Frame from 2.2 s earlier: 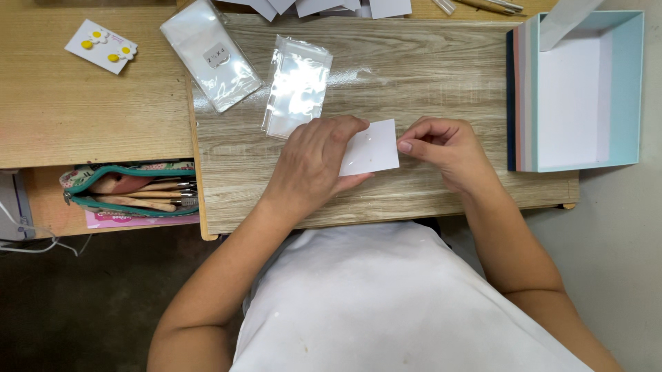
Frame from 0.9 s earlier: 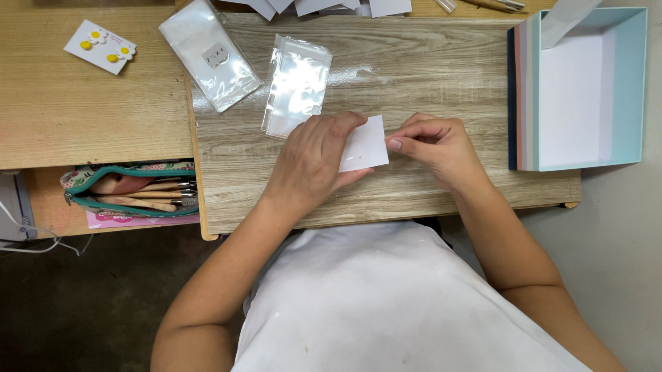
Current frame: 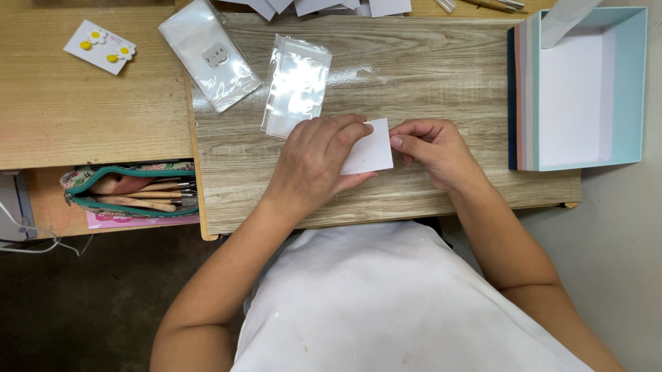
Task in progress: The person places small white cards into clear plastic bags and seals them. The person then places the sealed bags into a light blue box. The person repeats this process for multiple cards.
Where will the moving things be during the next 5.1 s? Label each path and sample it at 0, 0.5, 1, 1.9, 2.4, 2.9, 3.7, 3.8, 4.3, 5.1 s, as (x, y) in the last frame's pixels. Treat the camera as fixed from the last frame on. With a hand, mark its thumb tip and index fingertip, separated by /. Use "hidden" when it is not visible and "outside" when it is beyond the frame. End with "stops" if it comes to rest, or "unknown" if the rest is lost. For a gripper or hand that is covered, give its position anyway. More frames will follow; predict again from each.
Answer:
white card in clear plastic bag: (365, 149) (365, 152) (362, 150) (360, 156) (357, 160) (355, 163) (352, 167) (352, 167) (353, 169) (351, 193)
left hand: (378, 173)/(369, 126) (379, 173)/(374, 127) (376, 171)/(385, 139) (358, 179)/(377, 142) (355, 181)/(373, 147) (355, 184)/(369, 150) (358, 187)/(366, 148) (359, 186)/(365, 149) (359, 186)/(364, 151) (359, 156)/(372, 144)
right hand: (391, 141)/(388, 136) (388, 145)/(389, 142) (383, 147)/(387, 146) (381, 147)/(384, 143) (383, 146)/(384, 142) (385, 147)/(385, 142) (386, 144)/(386, 140) (386, 144)/(386, 140) (385, 145)/(386, 140) (395, 124)/(387, 126)

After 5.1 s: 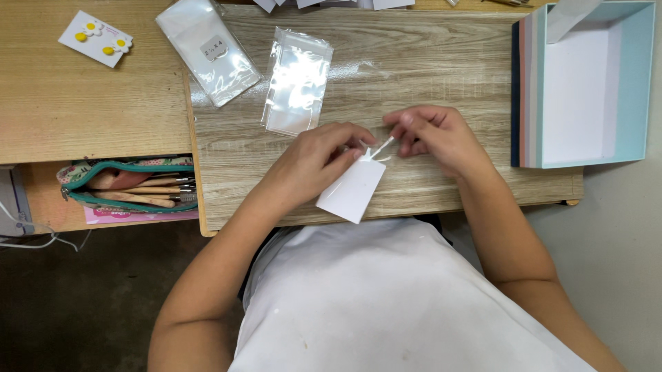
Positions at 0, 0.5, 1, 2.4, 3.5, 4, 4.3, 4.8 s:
white card in clear plastic bag: (352, 188) (360, 164) (365, 160) (371, 163) (369, 157) (370, 157) (372, 158) (375, 162)
left hand: (361, 151)/(374, 139) (350, 134)/(346, 96) (350, 130)/(349, 121) (348, 132)/(346, 127) (350, 133)/(347, 127) stops
right hand: (397, 119)/(389, 120) (379, 132)/(379, 124) (384, 126)/(386, 120) (388, 124)/(390, 118) (387, 126)/(389, 119) stops

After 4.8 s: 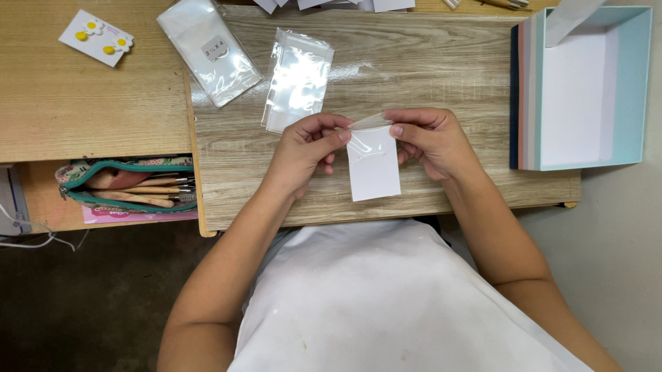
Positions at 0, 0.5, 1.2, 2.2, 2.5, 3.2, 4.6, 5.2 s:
white card in clear plastic bag: (373, 163) (376, 168) (375, 173) (380, 180) (382, 180) (382, 180) (366, 158) (363, 165)
left hand: (350, 135)/(348, 124) (352, 140)/(353, 131) (352, 146)/(354, 145) (353, 151)/(356, 151) (354, 151)/(357, 153) (361, 161)/(357, 149) (343, 142)/(345, 129) (350, 136)/(351, 136)
right hand: (389, 130)/(385, 111) (394, 132)/(394, 126) (396, 142)/(398, 143) (402, 147)/(401, 152) (404, 145)/(404, 151) (403, 145)/(404, 152) (387, 131)/(377, 122) (376, 130)/(376, 129)

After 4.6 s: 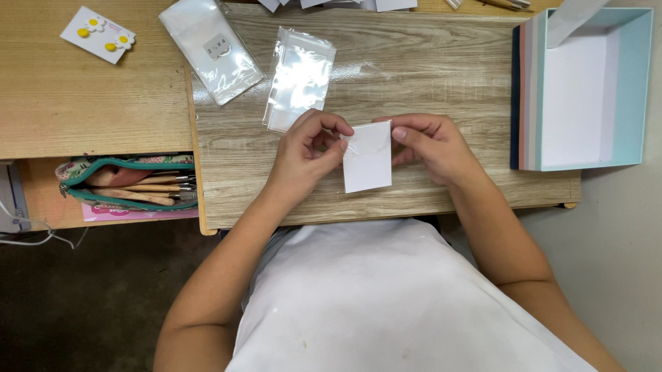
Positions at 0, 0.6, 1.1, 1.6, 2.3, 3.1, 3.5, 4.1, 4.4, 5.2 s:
white card in clear plastic bag: (367, 157) (365, 164) (365, 163) (370, 148) (367, 144) (360, 133) (367, 124) (376, 137) (370, 134) (363, 133)
left hand: (345, 141)/(347, 128) (352, 135)/(353, 135) (347, 132)/(350, 134) (362, 141)/(358, 137) (359, 145)/(353, 134) (353, 136)/(341, 118) (353, 157)/(346, 127) (358, 162)/(353, 142) (349, 155)/(347, 138) (346, 148)/(341, 133)
right hand: (389, 131)/(379, 121) (378, 129)/(378, 128) (378, 131)/(379, 128) (374, 140)/(373, 130) (383, 134)/(380, 117) (380, 148)/(378, 128) (386, 142)/(388, 107) (385, 137)/(385, 96) (382, 130)/(379, 95) (377, 128)/(373, 93)

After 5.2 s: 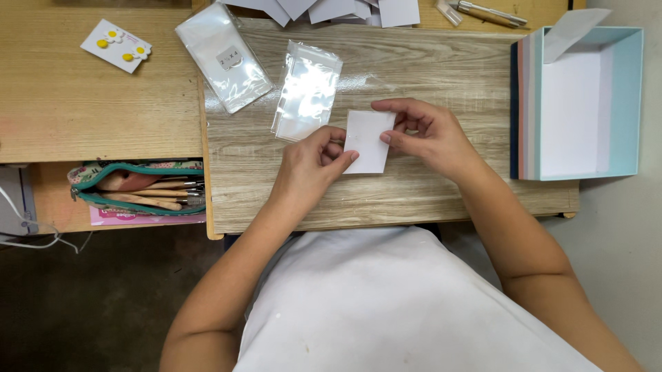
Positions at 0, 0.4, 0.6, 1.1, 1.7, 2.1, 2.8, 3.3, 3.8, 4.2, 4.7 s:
white card in clear plastic bag: (368, 142) (376, 140) (404, 119) (575, 52) (569, 37) (562, 35) (573, 34) stops
left hand: (351, 156)/(347, 142) (361, 147)/(355, 138) (392, 120)/(384, 111) (556, 63)/(543, 55) (560, 50)/(554, 28) (565, 46)/outside (586, 51)/outside (438, 79)/(423, 42) (321, 117)/(312, 106) (298, 125)/(286, 103) (290, 118)/(289, 107)
right hand: (382, 137)/(379, 104) (393, 134)/(388, 100) (423, 107)/(423, 71) (593, 55)/(624, 15) (576, 47)/(599, 13) (563, 57)/(592, 19) (599, 54)/outside (486, 67)/(513, 15) (370, 114)/(369, 85) (314, 128)/(312, 114) (315, 122)/(309, 105)

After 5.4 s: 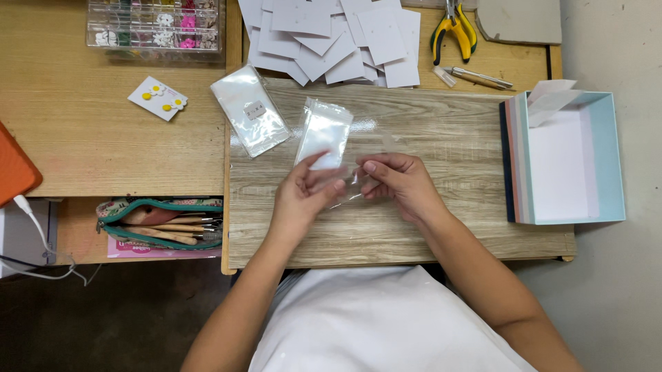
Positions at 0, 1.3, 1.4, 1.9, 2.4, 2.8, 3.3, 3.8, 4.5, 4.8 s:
empty clear plastic bag: (350, 181) (349, 187) (352, 182) (351, 183) (355, 182) (358, 191) (355, 203) stops
left hand: (343, 184)/(320, 152) (342, 185)/(333, 151) (337, 180)/(326, 149) (331, 176)/(321, 150) (332, 181)/(323, 153) (346, 193)/(339, 160) (376, 244)/(363, 184) (382, 250)/(368, 196) (364, 231)/(361, 204) (366, 234)/(354, 215)
right hand: (366, 165)/(361, 160) (378, 177)/(372, 166) (383, 173)/(373, 166) (381, 179)/(372, 171) (380, 188)/(377, 178) (374, 191)/(370, 180) (374, 211)/(367, 205) (370, 211)/(372, 214) (381, 209)/(370, 206) (366, 218)/(353, 210)

